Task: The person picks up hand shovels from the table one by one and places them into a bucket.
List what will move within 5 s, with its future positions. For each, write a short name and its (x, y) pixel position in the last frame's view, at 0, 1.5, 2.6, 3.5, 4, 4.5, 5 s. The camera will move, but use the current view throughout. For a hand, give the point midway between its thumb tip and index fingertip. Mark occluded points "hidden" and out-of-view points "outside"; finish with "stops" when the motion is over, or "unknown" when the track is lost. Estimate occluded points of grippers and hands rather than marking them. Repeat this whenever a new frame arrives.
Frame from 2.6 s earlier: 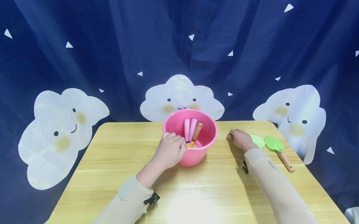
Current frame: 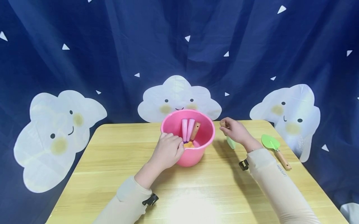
pale green shovel with wooden handle: (227, 134) (226, 122) (230, 109) (223, 104) (208, 110) (200, 115) (191, 121)
right hand: (221, 127) (224, 112) (232, 98) (227, 89) (209, 97) (199, 105) (192, 111)

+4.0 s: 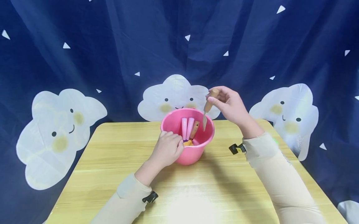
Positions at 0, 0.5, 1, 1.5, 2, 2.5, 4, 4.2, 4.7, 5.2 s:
pale green shovel with wooden handle: (207, 109) (199, 114) (191, 120) (185, 125) (182, 129) (182, 130) stops
right hand: (208, 96) (199, 103) (192, 110) (185, 118) (181, 124) (181, 125) (180, 131) (181, 128) (183, 126) (184, 125)

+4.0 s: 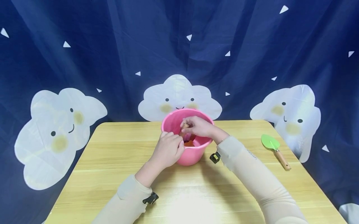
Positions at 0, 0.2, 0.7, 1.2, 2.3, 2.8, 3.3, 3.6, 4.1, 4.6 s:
right hand: (180, 132) (182, 129) (184, 127) (185, 125) (185, 125) (185, 125) (185, 124) (185, 124) (188, 125) (192, 125)

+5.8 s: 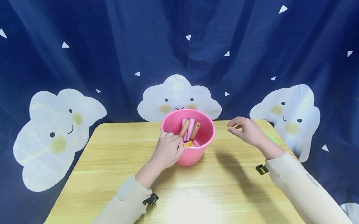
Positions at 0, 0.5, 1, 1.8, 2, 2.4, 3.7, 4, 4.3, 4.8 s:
bright green shovel with wooden handle: (276, 144) (276, 144) (276, 144) (276, 144) (276, 144) (276, 150) (273, 151) (271, 151) (268, 149) (265, 145)
right hand: (228, 129) (244, 135) (256, 142) (273, 150) (277, 152) (278, 155) (278, 157) (275, 157) (273, 155) (272, 152)

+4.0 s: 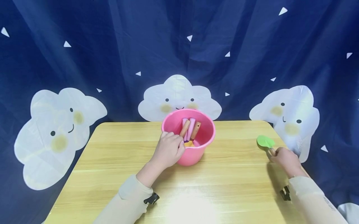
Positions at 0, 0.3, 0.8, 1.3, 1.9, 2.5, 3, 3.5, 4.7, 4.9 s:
bright green shovel with wooden handle: (271, 150) (269, 148) (267, 144) (262, 143) (258, 142) (253, 139) (248, 137) (244, 136) (238, 139) (238, 139)
right hand: (274, 157) (272, 155) (271, 152) (267, 150) (264, 146) (259, 143) (252, 138) (248, 134) (242, 135) (242, 135)

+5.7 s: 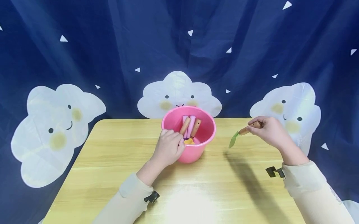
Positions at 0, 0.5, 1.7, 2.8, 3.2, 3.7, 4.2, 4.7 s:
bright green shovel with wooden handle: (242, 132) (242, 127) (243, 115) (232, 106) (224, 107) (212, 111) (204, 119) (197, 125)
right hand: (248, 127) (249, 121) (250, 109) (240, 99) (230, 102) (219, 106) (209, 114) (201, 121)

